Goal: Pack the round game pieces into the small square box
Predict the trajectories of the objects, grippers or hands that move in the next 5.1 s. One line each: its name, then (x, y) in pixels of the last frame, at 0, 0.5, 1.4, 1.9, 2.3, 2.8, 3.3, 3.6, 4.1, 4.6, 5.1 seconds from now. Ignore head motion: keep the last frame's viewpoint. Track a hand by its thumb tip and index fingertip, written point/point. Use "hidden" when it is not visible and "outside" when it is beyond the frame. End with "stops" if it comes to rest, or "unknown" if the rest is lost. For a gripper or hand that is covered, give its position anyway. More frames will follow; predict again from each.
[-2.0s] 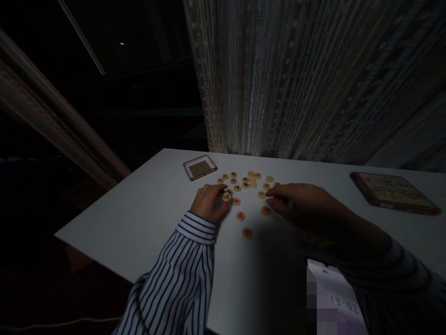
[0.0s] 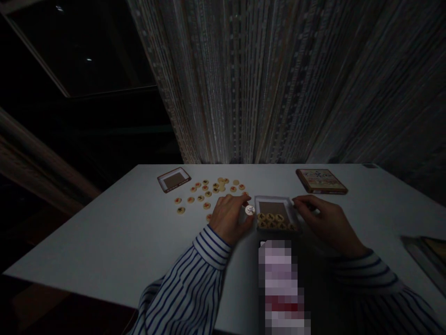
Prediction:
round wooden game piece with black character: (249, 210) (269, 204) (278, 210) (281, 210) (280, 208) (284, 208) (289, 213) (288, 215) stops
left hand: (249, 215)/(250, 200) (269, 211)/(270, 193) (282, 219)/(279, 209) (280, 213)/(282, 211) (280, 209)/(278, 208) (268, 205)/(269, 205) (256, 208)/(257, 206) (257, 210)/(256, 206) stops
right hand: (296, 204)/(291, 203) (296, 205)/(293, 205) (286, 216)/(282, 214) (287, 215)/(282, 213) (285, 219)/(276, 207) (289, 216)/(285, 207) (292, 217)/(289, 211) (290, 217)/(287, 213) stops

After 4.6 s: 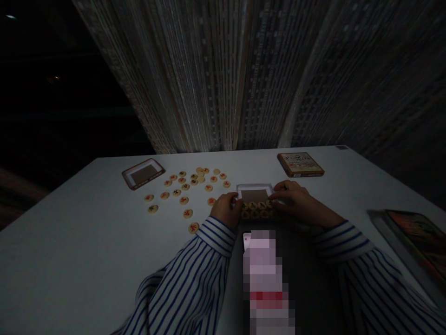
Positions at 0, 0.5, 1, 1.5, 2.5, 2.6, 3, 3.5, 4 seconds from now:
right hand: (273, 204)/(267, 200) (273, 206)/(269, 202) (274, 206)/(268, 202) (275, 204)/(269, 200) (281, 198)/(274, 193) (280, 200)/(273, 194) (279, 201)/(272, 194) stops

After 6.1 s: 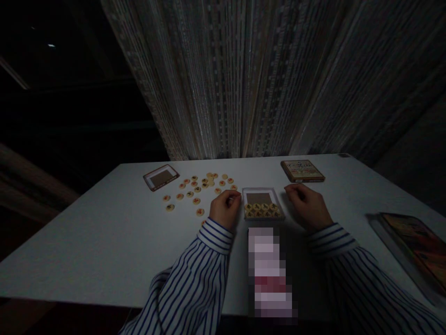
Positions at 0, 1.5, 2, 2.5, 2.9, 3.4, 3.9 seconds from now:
round wooden game piece with black character: (169, 207) (169, 207) (169, 207) (169, 206) (168, 201) (176, 202) (194, 201)
left hand: (238, 198)/(240, 196) (160, 204)/(164, 201) (172, 212)/(166, 202) (170, 208)/(167, 198) (170, 206)/(167, 196) (178, 207)/(174, 197) (195, 206)/(193, 196)
right hand: (287, 190)/(284, 191) (206, 201)/(204, 202) (185, 202)/(186, 204) (187, 203)/(189, 205) (191, 200)/(191, 201) (208, 196)/(206, 194) (227, 193)/(223, 190)

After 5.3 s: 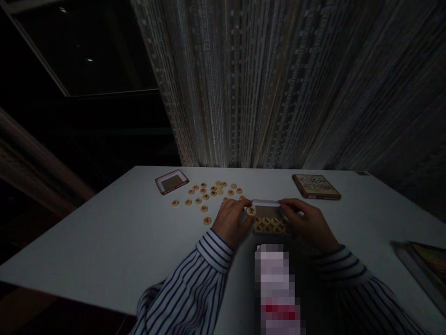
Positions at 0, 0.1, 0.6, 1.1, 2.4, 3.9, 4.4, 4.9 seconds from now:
round wooden game piece with black character: (251, 211) (254, 210) (269, 209) (274, 216) (275, 216) (282, 212) stops
left hand: (249, 216)/(251, 205) (252, 216)/(254, 203) (266, 213)/(270, 200) (278, 220)/(276, 211) (273, 214)/(273, 212) (250, 211)/(255, 206) stops
right hand: (283, 206)/(277, 204) (283, 207)/(278, 204) (283, 211)/(279, 211) (280, 216)/(278, 213) (279, 222)/(273, 212) (281, 213)/(280, 211) (282, 213)/(280, 212) (283, 212)/(277, 209)

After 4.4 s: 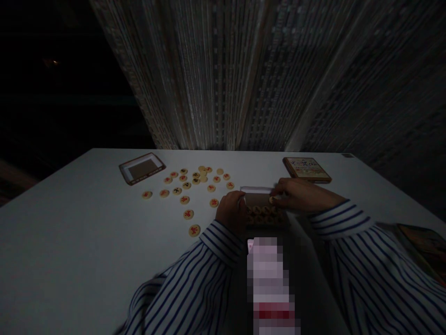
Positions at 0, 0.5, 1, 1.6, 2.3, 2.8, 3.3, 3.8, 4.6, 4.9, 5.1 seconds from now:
right hand: (274, 201)/(271, 199) (275, 200)/(268, 196) (275, 199)/(269, 199) (277, 201)/(269, 199) (277, 201)/(269, 199) (279, 197)/(271, 196) (290, 203)/(284, 195) (286, 208)/(278, 200) (286, 208)/(275, 200) (287, 208)/(277, 200) (289, 205)/(282, 199)

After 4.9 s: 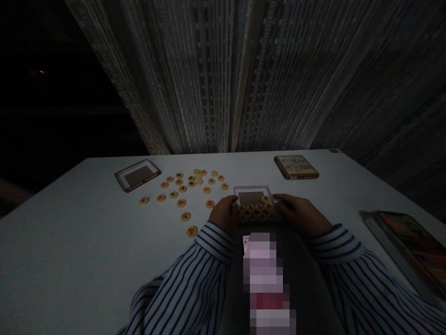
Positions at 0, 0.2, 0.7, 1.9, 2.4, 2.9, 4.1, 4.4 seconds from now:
left hand: (234, 205)/(238, 198) (234, 205)/(238, 198) (232, 204)/(236, 197) (232, 205)/(236, 197) (233, 199)/(237, 198) (207, 173)/(207, 174) (170, 184)/(171, 181) (180, 190)/(180, 184)
right hand: (279, 204)/(270, 197) (281, 201)/(274, 196) (281, 202)/(274, 198) (281, 202)/(275, 198) (284, 197)/(278, 194) (289, 190)/(285, 193) (205, 171)/(204, 173) (195, 178)/(196, 181)

